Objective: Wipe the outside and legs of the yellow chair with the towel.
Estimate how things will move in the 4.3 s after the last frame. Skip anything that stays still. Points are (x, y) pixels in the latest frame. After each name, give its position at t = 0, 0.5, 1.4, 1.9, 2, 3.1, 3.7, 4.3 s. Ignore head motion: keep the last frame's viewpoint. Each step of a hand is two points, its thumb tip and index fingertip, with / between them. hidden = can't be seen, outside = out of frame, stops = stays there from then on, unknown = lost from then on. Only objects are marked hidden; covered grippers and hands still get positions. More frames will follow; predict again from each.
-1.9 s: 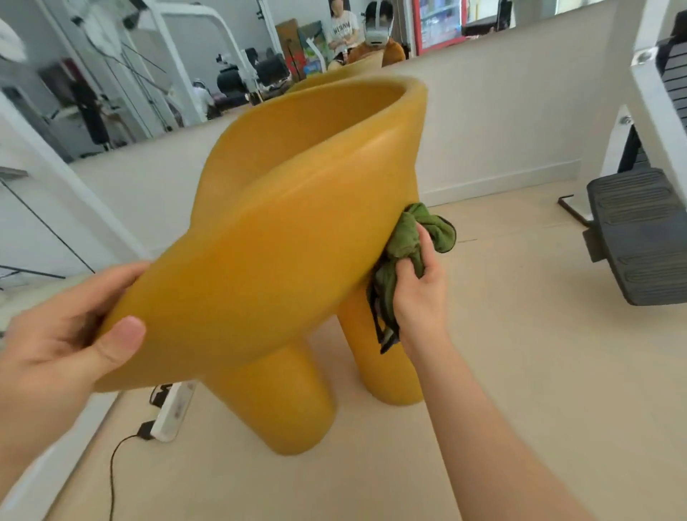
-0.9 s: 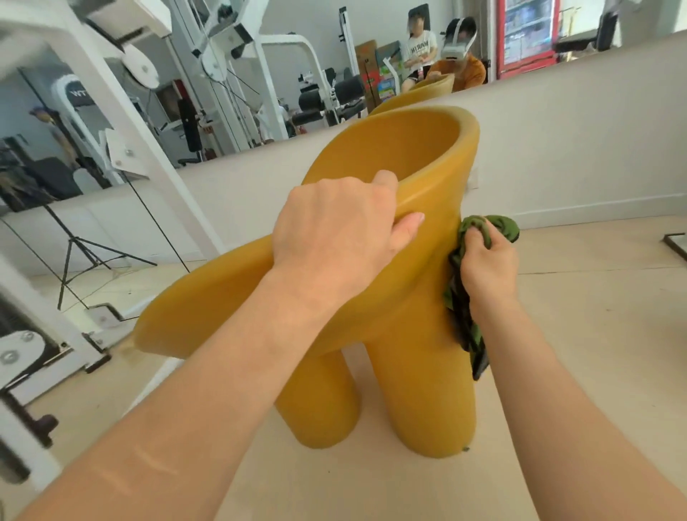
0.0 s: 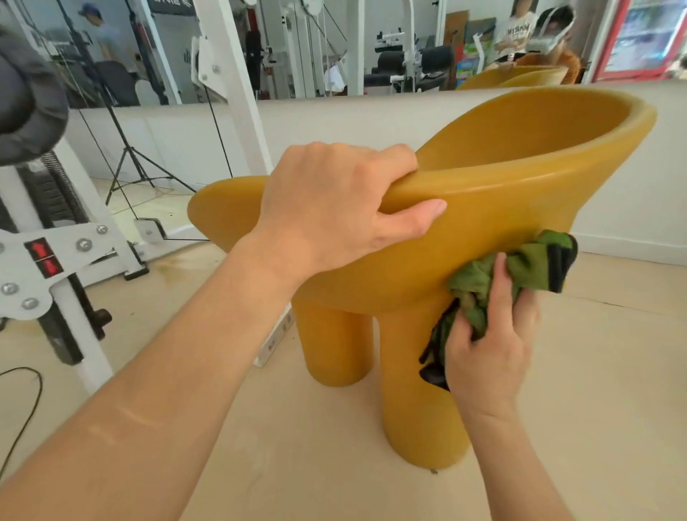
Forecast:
yellow plastic chair: (429, 258) (414, 265) (469, 261) (464, 246) (453, 244) (470, 233) (464, 215) (515, 244)
green and gray towel: (488, 290) (460, 348) (534, 306) (492, 246) (498, 274) (626, 144) (672, 160) outside
left hand: (445, 192)/(404, 181) (446, 194)/(394, 188) (613, 182)/(561, 154) (444, 199)/(394, 181) (443, 196)/(392, 183) (503, 140)/(458, 176) (451, 125)/(402, 179) (437, 89)/(405, 157)
right hand: (471, 306)/(510, 258) (455, 340)/(483, 307) (517, 287)/(572, 248) (436, 246)/(486, 186) (474, 252)/(532, 222) (530, 126)/(517, 153) (650, 95)/(653, 130) outside

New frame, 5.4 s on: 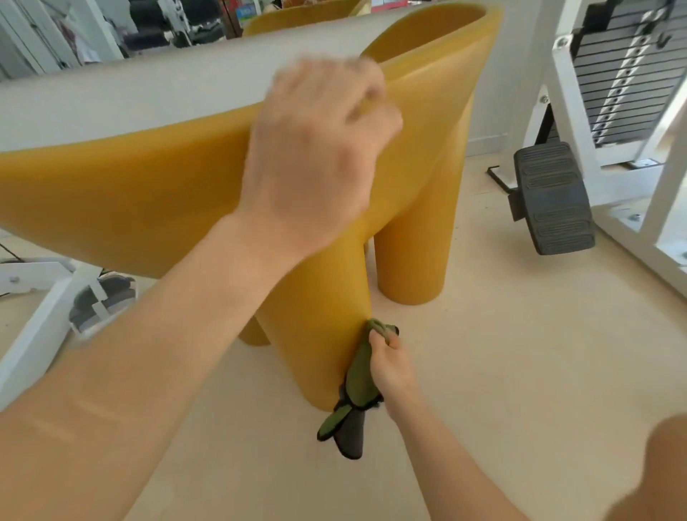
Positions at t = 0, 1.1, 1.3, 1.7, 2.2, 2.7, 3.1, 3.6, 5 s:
yellow plastic chair: (306, 204) (270, 191) (251, 184) (292, 171) (347, 95) (403, 51) (416, 37) (437, 59) (360, 217)
green and gray towel: (357, 387) (342, 284) (319, 262) (452, 245) (561, 163) outside outside outside (668, 52)
left hand: (362, 109)/(374, 122) (144, 167)/(122, 135) (151, 157)/(124, 149) (393, 111)/(334, 126) (367, 143)/(325, 173) outside/(652, 143) outside outside (650, 57)/(642, 64)
right hand: (376, 328)/(362, 328) (369, 230)/(394, 175) (326, 151)/(304, 39) (466, 30)/(461, 16) (540, 7)/outside outside outside outside outside/(671, 25)

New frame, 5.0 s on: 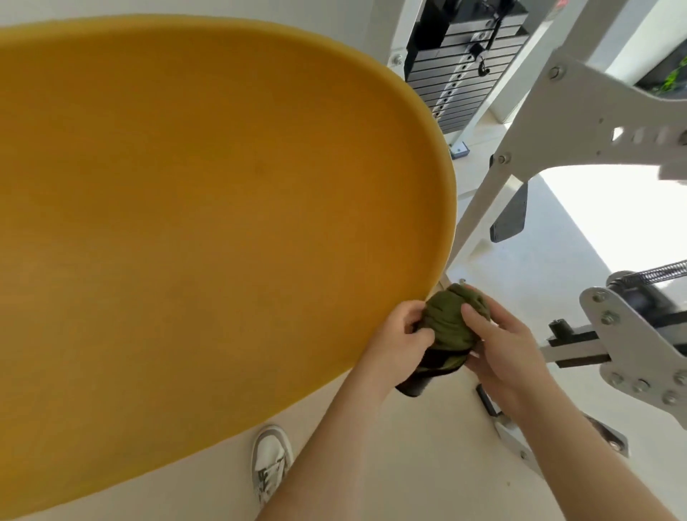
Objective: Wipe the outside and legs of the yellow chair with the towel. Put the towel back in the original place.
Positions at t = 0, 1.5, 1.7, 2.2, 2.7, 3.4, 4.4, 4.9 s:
green and gray towel: (445, 328) hidden hidden hidden hidden hidden outside outside

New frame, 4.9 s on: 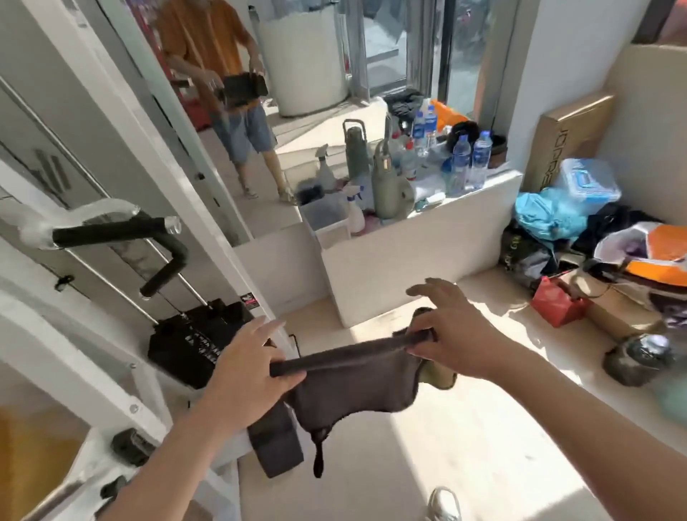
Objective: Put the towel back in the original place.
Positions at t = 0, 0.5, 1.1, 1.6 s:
green and gray towel: (354, 376) (343, 201) (327, 191) (317, 200)
left hand: (306, 368)/(297, 369) (349, 211)/(343, 206) (318, 197)/(318, 200) (316, 219)/(309, 212)
right hand: (409, 352)/(407, 342) (331, 192)/(336, 202) (321, 178)/(316, 181) (320, 204)/(311, 200)

